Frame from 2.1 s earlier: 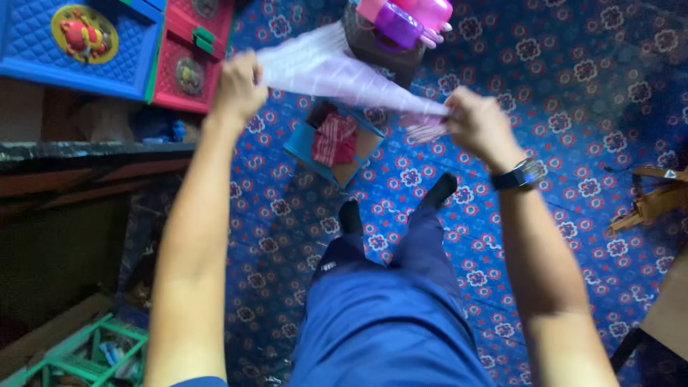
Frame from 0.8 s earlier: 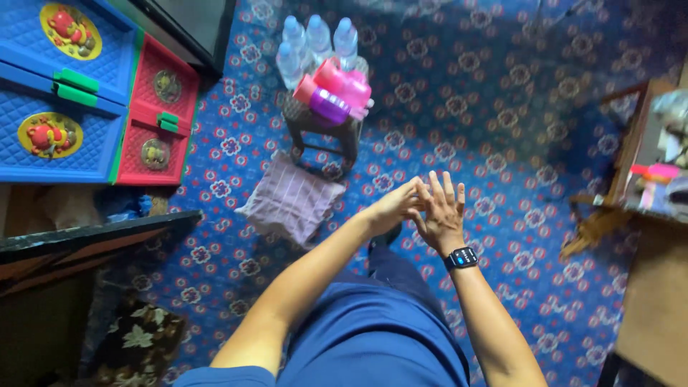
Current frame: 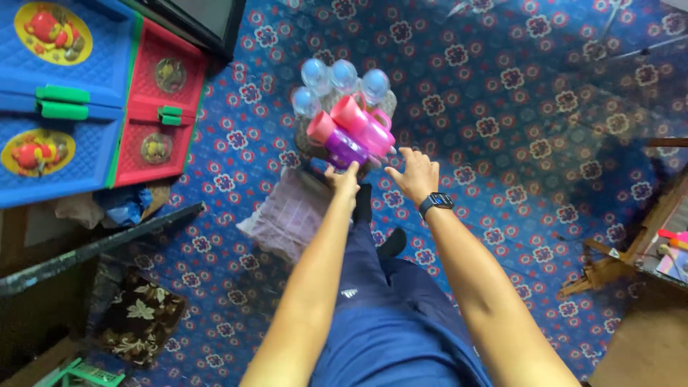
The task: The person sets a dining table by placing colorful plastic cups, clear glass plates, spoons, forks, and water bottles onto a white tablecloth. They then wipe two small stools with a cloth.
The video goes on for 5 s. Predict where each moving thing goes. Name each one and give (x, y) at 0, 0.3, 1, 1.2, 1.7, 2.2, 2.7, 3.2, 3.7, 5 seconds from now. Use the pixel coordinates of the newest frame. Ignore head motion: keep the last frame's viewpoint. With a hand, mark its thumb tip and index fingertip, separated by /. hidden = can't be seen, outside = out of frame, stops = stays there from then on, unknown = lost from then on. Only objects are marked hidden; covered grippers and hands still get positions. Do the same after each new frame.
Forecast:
tall purple plastic cup: (345, 149) (345, 147) (334, 145) (334, 152) (484, 83) outside outside outside outside outside
tall translucent pink cup: (373, 133) (372, 129) (366, 129) (377, 134) (525, 127) outside outside outside outside outside
left hand: (357, 164)/(333, 165) (356, 151)/(325, 164) (351, 147)/(334, 163) (345, 153)/(340, 167) (463, 105)/(464, 91) outside outside outside outside outside
right hand: (387, 170)/(401, 150) (370, 151)/(388, 123) (368, 148)/(380, 118) (378, 153)/(395, 125) (530, 152)/(532, 115) outside outside outside outside outside

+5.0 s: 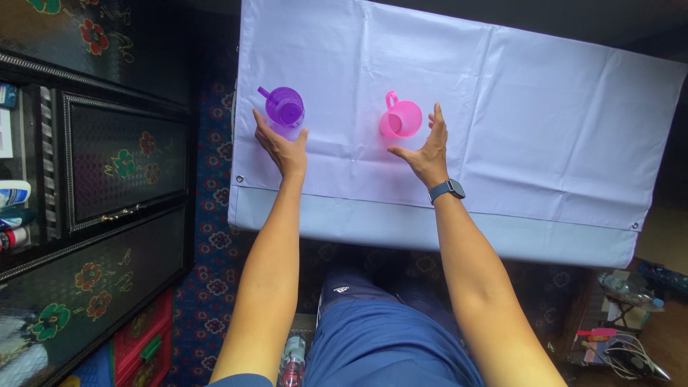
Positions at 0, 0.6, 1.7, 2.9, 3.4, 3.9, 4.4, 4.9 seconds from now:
small coral-red mug: outside outside outside (304, 370) outside (456, 372) (540, 210) (550, 133)
small coral-red mug: outside outside outside outside outside outside (637, 320) (635, 290)
left hand: (304, 131)/(258, 113) (447, 245)/(486, 249) outside (311, 372)/(281, 375) outside/(339, 386) (471, 384)/(430, 357) (532, 233)/(542, 181) (541, 156)/(554, 107)
right hand: (389, 150)/(439, 105) (430, 343)/(426, 307) outside outside/(332, 371) outside (532, 370)/(566, 357) (591, 308)/(636, 287) (583, 287)/(632, 277)

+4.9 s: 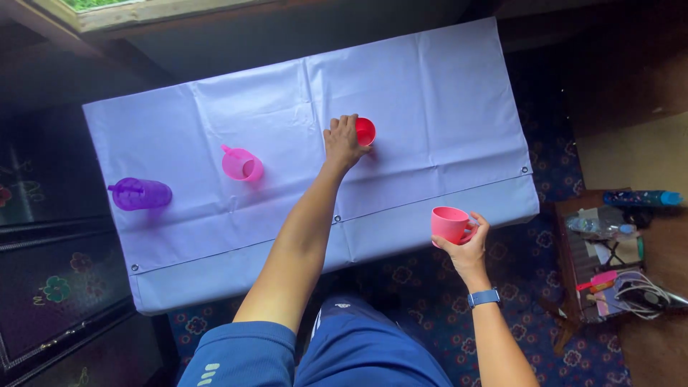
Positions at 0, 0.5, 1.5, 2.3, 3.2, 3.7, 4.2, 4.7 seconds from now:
small coral-red mug: (362, 132) (345, 136) stops
small coral-red mug: (450, 225) (440, 199) (438, 134) (448, 122) (431, 114) stops
left hand: (369, 150)/(355, 114) (390, 166)/(366, 140) (391, 171)/(373, 159) (381, 171)/(378, 196) (382, 377)/outside outside outside outside
right hand: (434, 237)/(472, 214) (428, 211)/(457, 188) (449, 143)/(434, 118) (451, 145)/(454, 129) (431, 356)/(400, 335) outside outside (302, 376)/(304, 365)

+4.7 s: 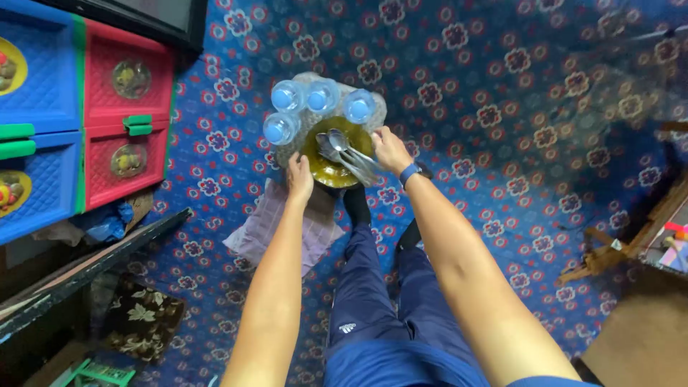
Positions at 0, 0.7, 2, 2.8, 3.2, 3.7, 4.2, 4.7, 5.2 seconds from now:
amber glass plate: (338, 153) (357, 162) outside outside outside outside outside outside outside
bunch of metal spoons and forks: (345, 154) (365, 165) outside outside outside outside outside outside outside
left hand: (303, 158)/(295, 153) (327, 162)/(319, 146) outside outside outside outside outside outside outside
right hand: (374, 135)/(376, 132) (390, 144)/(391, 141) outside outside outside outside outside outside outside

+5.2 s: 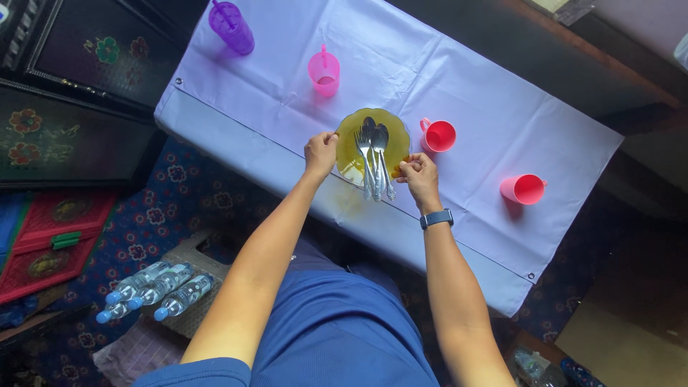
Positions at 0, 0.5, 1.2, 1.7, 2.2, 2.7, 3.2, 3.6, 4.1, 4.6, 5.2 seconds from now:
amber glass plate: (372, 146) (266, 123) (228, 106) (221, 103) (208, 93) stops
bunch of metal spoons and forks: (374, 154) (271, 129) (237, 111) (231, 109) (216, 98) stops
clear glass plate: hidden (371, 140) (371, 140) (371, 140) (371, 140) (382, 149) (381, 147) (379, 145) (378, 145) (312, 149) (305, 147)
left hand: (334, 135)/(334, 133) (230, 111)/(235, 113) (199, 106)/(205, 104) (197, 109)/(200, 106) (247, 117)/(249, 102) (350, 149)/(350, 141) (350, 142)/(345, 140) (347, 140)/(344, 140) (345, 140)/(344, 141) (282, 148)/(281, 147) (277, 146)/(279, 145)
right hand: (403, 162)/(405, 160) (296, 136)/(304, 128) (256, 107)/(268, 106) (245, 103)/(262, 99) (309, 136)/(313, 130) (415, 167)/(422, 163) (410, 161)/(415, 159) (409, 158)/(414, 157) (409, 158)/(413, 156) (349, 155)/(350, 149) (332, 158)/(346, 151)

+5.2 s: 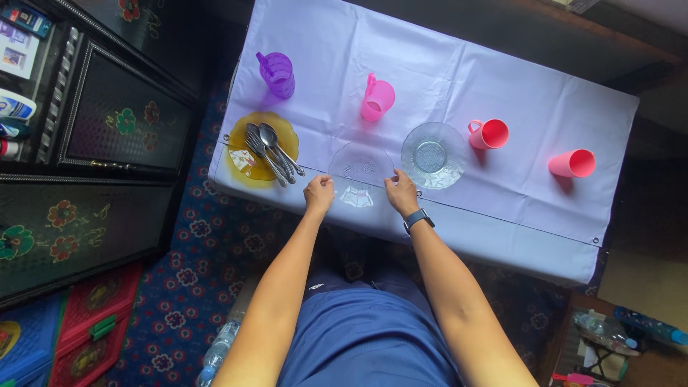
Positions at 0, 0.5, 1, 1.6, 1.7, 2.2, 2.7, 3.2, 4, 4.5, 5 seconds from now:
clear glass plate: (433, 155) (433, 155) (436, 157) (438, 155) (440, 159) (471, 221) (537, 252) (563, 228) (571, 237) stops
clear glass plate: hidden hidden hidden hidden hidden (449, 158) (449, 158) (449, 158) (449, 158) (436, 162) (437, 174)
left hand: (330, 179)/(329, 178) (346, 185)/(336, 172) (401, 160)/(393, 150) (395, 149)/(391, 147) (396, 154)/(392, 157) (430, 210)/(427, 214) (500, 232)/(496, 227) (521, 219)/(515, 211) (458, 204)/(455, 201) (409, 161)/(405, 153) (411, 154)/(403, 150)
right hand: (386, 179)/(396, 169) (398, 191)/(403, 184) (467, 171)/(471, 166) (466, 161)/(467, 161) (468, 165)/(470, 163) (496, 228)/(496, 223) (564, 262)/(559, 259) (582, 232)/(579, 230) (570, 215)/(572, 210) (462, 192)/(464, 183) (460, 187)/(463, 182)

